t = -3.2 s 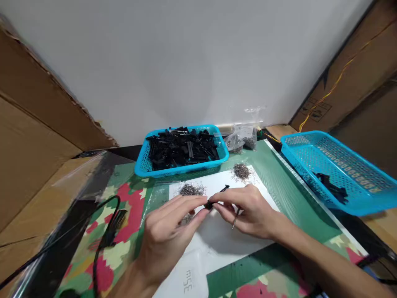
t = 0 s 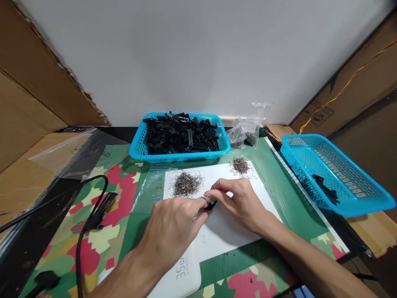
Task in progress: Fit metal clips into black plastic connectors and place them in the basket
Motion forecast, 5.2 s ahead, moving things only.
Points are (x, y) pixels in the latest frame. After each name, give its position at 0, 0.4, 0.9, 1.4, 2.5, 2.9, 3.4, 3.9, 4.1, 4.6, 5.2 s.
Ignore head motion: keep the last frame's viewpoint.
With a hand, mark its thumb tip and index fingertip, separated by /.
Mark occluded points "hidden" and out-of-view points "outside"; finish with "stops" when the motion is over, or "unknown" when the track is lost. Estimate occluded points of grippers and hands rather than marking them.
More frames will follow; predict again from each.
black plastic connector: (212, 204) (211, 205) (211, 206) (205, 177) (205, 181) (207, 182) (207, 184) (208, 186) (209, 186) (207, 187) (213, 203)
left hand: (199, 210)/(202, 213) (199, 209)/(202, 216) (200, 208)/(204, 215) (201, 188)/(195, 186) (202, 188)/(194, 186) (202, 189)/(195, 188) (203, 190)/(197, 188) (203, 191)/(197, 189) (205, 191)/(197, 190) (205, 193)/(197, 193) (215, 201)/(217, 195)
right hand: (206, 192)/(211, 204) (205, 194)/(209, 205) (207, 195)/(211, 207) (257, 152)/(247, 161) (238, 183)/(232, 186) (239, 173)/(237, 177) (236, 179)/(229, 182) (236, 173)/(231, 173) (234, 174)/(230, 173) (231, 179)/(229, 182) (217, 190)/(219, 193)

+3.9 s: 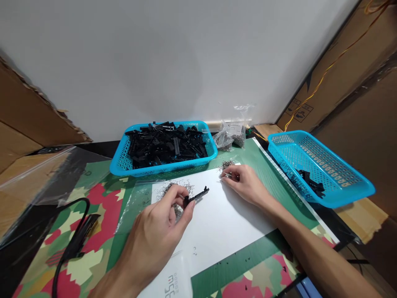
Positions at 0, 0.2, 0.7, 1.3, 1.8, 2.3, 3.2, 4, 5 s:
black plastic connector: (197, 196) (197, 197) (196, 198) (202, 215) (200, 214) (209, 217) (198, 214) (203, 209) (206, 209)
left hand: (192, 202)/(186, 201) (193, 203)/(186, 202) (194, 205)/(186, 205) (203, 213)/(207, 205) (205, 216)/(206, 199) (203, 207)/(202, 222) (202, 207)/(200, 222) (207, 218)/(210, 209) (206, 223)/(212, 229)
right hand: (226, 179)/(222, 179) (225, 179)/(221, 179) (221, 185)/(220, 188) (204, 201)/(207, 203) (209, 204)/(203, 201) (206, 207)/(197, 214) (202, 207)/(200, 208) (214, 190)/(217, 196) (210, 196)/(209, 205)

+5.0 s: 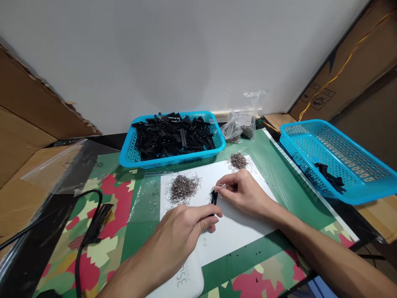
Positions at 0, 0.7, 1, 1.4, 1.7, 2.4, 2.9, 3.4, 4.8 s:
black plastic connector: (213, 200) (213, 201) (213, 201) (213, 201) (213, 201) (214, 204) (211, 201) (211, 200) (193, 182)
left hand: (214, 215)/(220, 220) (214, 214)/(218, 228) (213, 215)/(218, 230) (215, 214)/(217, 232) (215, 214)/(214, 234) (219, 219)/(217, 234) (214, 218)/(210, 235) (216, 217)/(211, 234) (208, 197)/(206, 195)
right hand: (217, 188)/(217, 197) (217, 192)/(213, 196) (219, 190)/(214, 197) (219, 191)/(215, 197) (219, 192)/(216, 201) (219, 193)/(213, 197) (225, 171)/(221, 179) (230, 174)/(225, 176) (206, 194)/(209, 196)

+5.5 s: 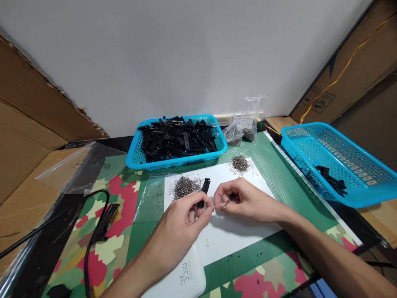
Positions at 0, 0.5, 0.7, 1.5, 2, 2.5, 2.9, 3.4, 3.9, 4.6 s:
black plastic connector: (204, 191) (222, 208) (223, 209) (221, 210) (218, 205) (215, 202) (216, 201) (214, 200) stops
left hand: (216, 206)/(213, 215) (221, 223)/(220, 244) (222, 224)/(219, 246) (219, 227)/(215, 245) (216, 221)/(216, 237) (214, 219)/(213, 236) (215, 216)/(212, 234) (211, 216)/(209, 234) (211, 215)/(212, 232) (214, 215)/(213, 231)
right hand: (222, 209)/(217, 211) (234, 201)/(231, 203) (236, 205)/(235, 210) (233, 205)/(230, 206) (223, 198)/(225, 204) (223, 196)/(222, 201) (225, 197)/(223, 199) (227, 179)/(217, 180) (220, 178)/(223, 184) (215, 178)/(222, 186)

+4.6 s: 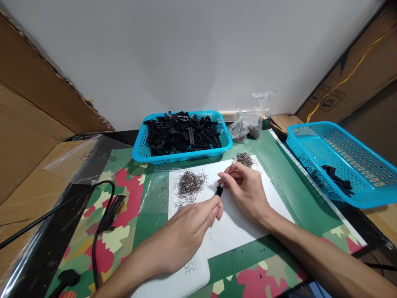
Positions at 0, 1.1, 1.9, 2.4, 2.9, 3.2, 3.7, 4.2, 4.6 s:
black plastic connector: (218, 192) (217, 189) (323, 165) hidden hidden hidden hidden hidden hidden
black plastic connector: hidden hidden hidden hidden hidden (209, 132) (221, 183) (197, 168) (190, 172)
right hand: (220, 174)/(226, 181) (220, 191)/(217, 186) (316, 143)/(314, 147) (210, 140)/(210, 138) (208, 137)/(208, 136) (215, 132)/(216, 138) (225, 186)/(221, 185) (224, 168)/(229, 173) (205, 250)/(205, 229)

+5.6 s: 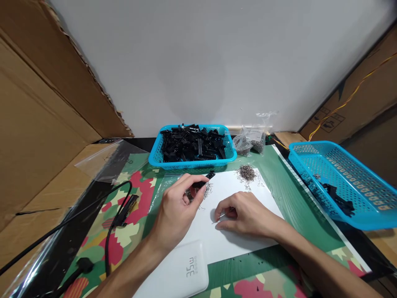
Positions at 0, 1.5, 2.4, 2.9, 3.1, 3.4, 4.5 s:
black plastic connector: (202, 181) (221, 198) (219, 196) (208, 199) (208, 197) (209, 194) (220, 188)
thin metal pin tool: hidden hidden hidden hidden (238, 215) (237, 217) (232, 224)
left hand: (205, 186)/(208, 183) (223, 208)/(227, 207) (221, 203)/(226, 203) (221, 197)/(221, 207) (222, 200)/(220, 213) (218, 193)/(217, 204) (217, 203)/(219, 181)
right hand: (220, 226)/(217, 222) (226, 192)/(227, 195) (225, 188)/(225, 193) (220, 202)/(219, 204) (223, 205)/(217, 210) (221, 200)/(217, 200) (231, 205)/(226, 213)

